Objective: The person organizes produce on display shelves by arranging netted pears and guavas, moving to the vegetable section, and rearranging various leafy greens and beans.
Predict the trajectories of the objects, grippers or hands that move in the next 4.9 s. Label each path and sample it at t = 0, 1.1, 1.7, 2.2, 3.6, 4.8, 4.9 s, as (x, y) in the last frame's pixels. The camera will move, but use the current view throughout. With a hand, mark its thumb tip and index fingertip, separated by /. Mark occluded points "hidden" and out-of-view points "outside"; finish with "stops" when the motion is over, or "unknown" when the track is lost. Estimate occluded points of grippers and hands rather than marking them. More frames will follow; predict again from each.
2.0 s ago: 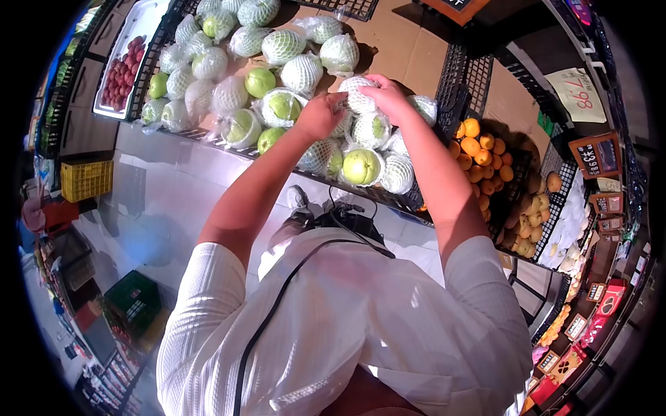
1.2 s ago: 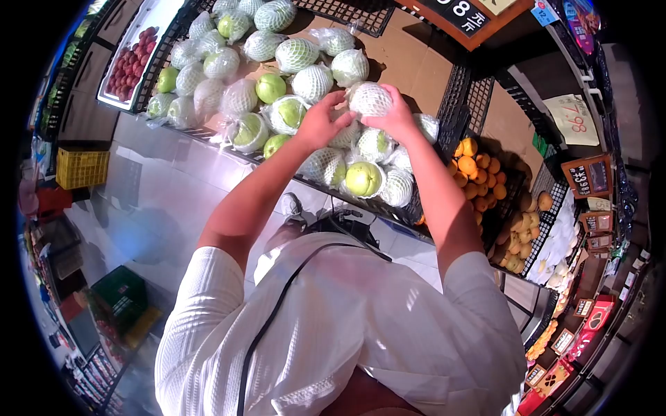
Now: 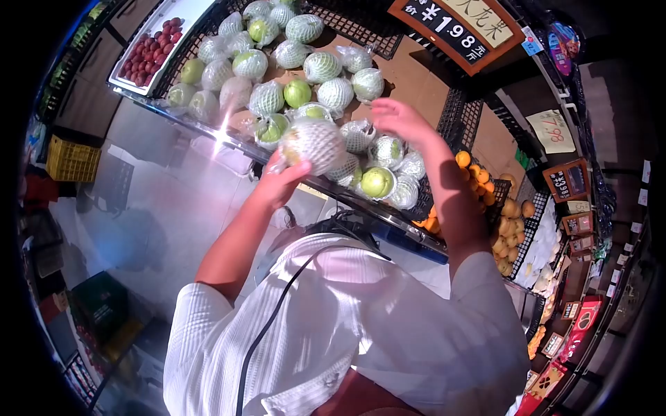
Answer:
pale guava in white foam net and plastic: (312, 147) (239, 129) (206, 168) (243, 111) (143, 194) (144, 113) (143, 112)
round green guava in foam net: (367, 84) (397, 125) stops
small netted guava in loose plastic: (355, 59) (355, 59) (364, 77) (360, 100) (371, 108) stops
guava in white foam net: (266, 99) (266, 99) (266, 99) (266, 99) (266, 99) (251, 98) (259, 104)
left hand: (307, 165)/(306, 137) (219, 148)/(234, 126) (189, 187)/(203, 162) (220, 122)/(246, 108) (131, 218)/(144, 185) (124, 120)/(149, 108) (123, 120)/(148, 109)
right hand: (375, 125)/(374, 104) (387, 120)/(389, 98) (364, 90)/(366, 65) (352, 109)/(353, 81) (301, 138)/(298, 122) (251, 100)/(249, 70) (259, 113)/(255, 88)

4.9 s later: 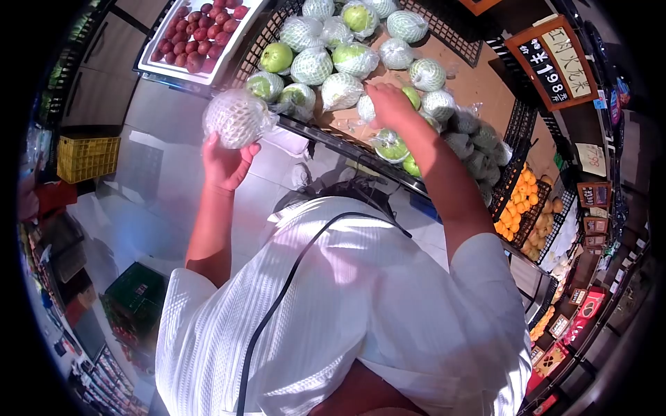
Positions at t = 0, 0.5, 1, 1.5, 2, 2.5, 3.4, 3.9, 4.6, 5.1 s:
pale guava in white foam net and plastic: (237, 119) (209, 126) (211, 127) (235, 109) (250, 105) (266, 95) (252, 113) (239, 116) (369, 74) (334, 96)
guava in white foam net: (370, 108) (363, 129) stops
whitish guava in net and plastic: (341, 92) (340, 91) (326, 112) stops
bare green guava: (410, 98) (410, 98) (410, 98) (396, 93) (354, 87) stops
large green guava in foam net: (427, 74) (427, 74) (427, 74) (427, 74) (427, 74) (424, 71) (395, 106) stops
small guava in foam net: (395, 53) (395, 53) (395, 53) (395, 53) (395, 53) (395, 53) (387, 54) (387, 72) stops
oval green guava in foam net: (407, 26) (407, 26) (407, 26) (407, 26) (407, 26) (407, 26) (407, 26) (401, 36) (417, 79) (422, 83)
left hand: (210, 132)/(239, 111) (188, 144)/(213, 116) (189, 145)/(212, 119) (210, 123)/(237, 100) (224, 117)/(249, 95) (241, 103)/(269, 86) (228, 127)/(253, 106) (214, 131)/(237, 108) (362, 74)/(370, 74) (328, 103)/(336, 92)
right hand: (376, 121)/(370, 92) (351, 106)/(356, 80) (326, 129)/(328, 93) (391, 105)/(403, 86) (355, 96)/(368, 78) (419, 84)/(439, 60) (383, 68)/(395, 39) (393, 27)/(408, 3) (411, 83)/(423, 61) (426, 119)/(426, 133)

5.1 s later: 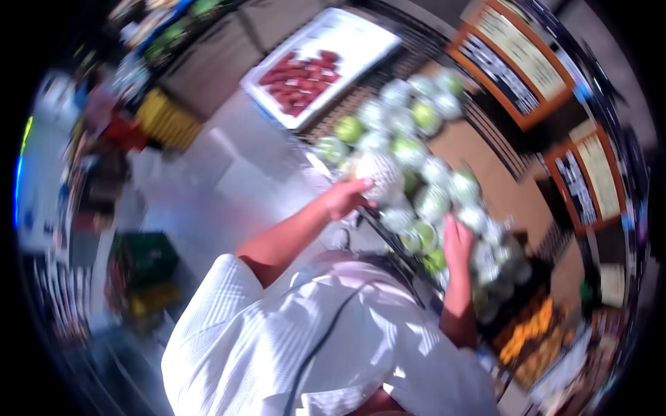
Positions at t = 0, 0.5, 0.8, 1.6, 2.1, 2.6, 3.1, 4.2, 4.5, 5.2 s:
pale guava in white foam net and plastic: (376, 177) (235, 223) (167, 226) (133, 212) (115, 179) (111, 137) (112, 130) (123, 136) (132, 111) (182, 26)
left hand: (368, 181)/(380, 175) (223, 231)/(240, 213) (158, 237)/(172, 215) (134, 222)/(136, 208) (110, 183)/(117, 176) (108, 139)/(113, 135) (108, 132)/(114, 127) (118, 141)/(126, 134) (126, 111)/(136, 106) (176, 33)/(185, 33)
right hand: (449, 220)/(446, 233) (397, 220)/(397, 228) (337, 247)/(338, 241) (254, 230)/(257, 227) (271, 190)/(276, 187) (240, 188)/(246, 186) (216, 171)/(222, 169) (208, 190)/(216, 190) (159, 117)/(166, 108) (174, 31)/(187, 23)

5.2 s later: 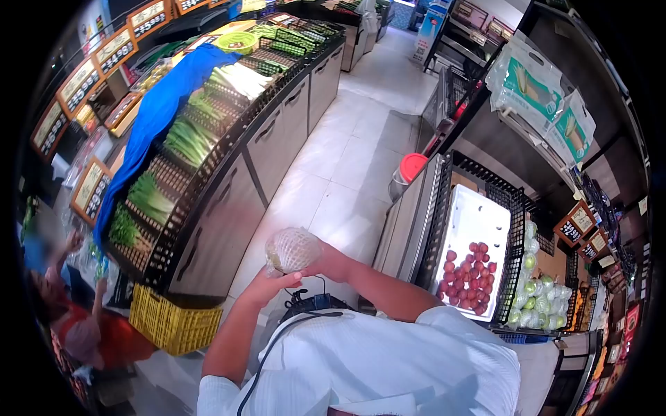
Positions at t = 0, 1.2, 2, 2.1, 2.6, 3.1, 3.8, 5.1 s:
pale guava in white foam net and plastic: (293, 251) (345, 52) (373, 29) (377, 26) (383, 22) (400, 18) (408, 17) (402, 13)
left hand: (300, 276)/(300, 263) (341, 50)/(343, 54) (369, 27)/(371, 31) (374, 23)/(376, 28) (381, 21)/(382, 24) (398, 16)/(399, 19) (407, 16)/(408, 19) (401, 11)/(401, 14)
right hand: (300, 275)/(290, 237) (366, 63)/(366, 64) (400, 47)/(401, 49) (404, 48)/(405, 50) (416, 34)/(416, 35) (427, 36)/(427, 38) (436, 38)/(435, 39) (422, 24)/(422, 26)

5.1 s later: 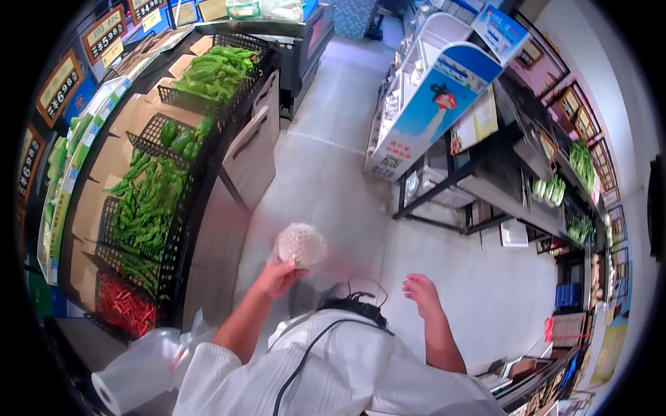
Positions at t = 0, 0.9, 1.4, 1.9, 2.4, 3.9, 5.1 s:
pale guava in white foam net and plastic: (301, 246) (354, 70) (347, 39) (363, 28) (361, 42) (375, 283) (442, 234)
left hand: (292, 261)/(300, 241) (352, 67)/(353, 72) (344, 32)/(347, 39) (356, 22)/(361, 30) (354, 37)/(359, 47) (394, 285)/(360, 283) (448, 252)/(435, 229)
right hand: (409, 282)/(407, 279) (354, 79)/(354, 71) (352, 47)/(356, 47) (385, 65)/(386, 67) (388, 76)/(389, 80) (361, 171)/(352, 172) (505, 288)/(498, 296)

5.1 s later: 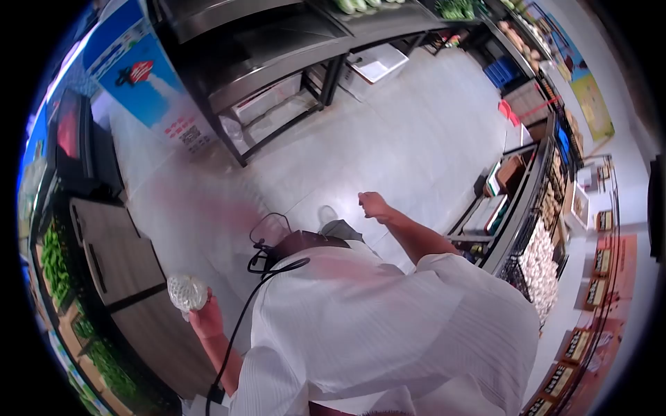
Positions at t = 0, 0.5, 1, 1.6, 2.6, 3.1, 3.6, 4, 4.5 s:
pale guava in white foam net and plastic: (187, 292) (329, 197) (414, 111) (434, 49) (419, 47) (381, 60) hidden hidden hidden
left hand: (191, 313)/(189, 283) (331, 214)/(324, 192) (422, 117)/(406, 108) (436, 52)/(431, 52) (425, 65)/(415, 68) (462, 137)/(463, 141) (455, 123)/(460, 123) (436, 83)/(444, 88) (425, 54)/(423, 55)
right hand: (358, 194)/(359, 205) (419, 158)/(416, 148) (444, 79)/(444, 71) (444, 57)/(437, 51) (422, 46)/(415, 48) (383, 62)/(380, 58) (398, 71)/(397, 72) (444, 62)/(448, 65) (431, 33)/(436, 37)

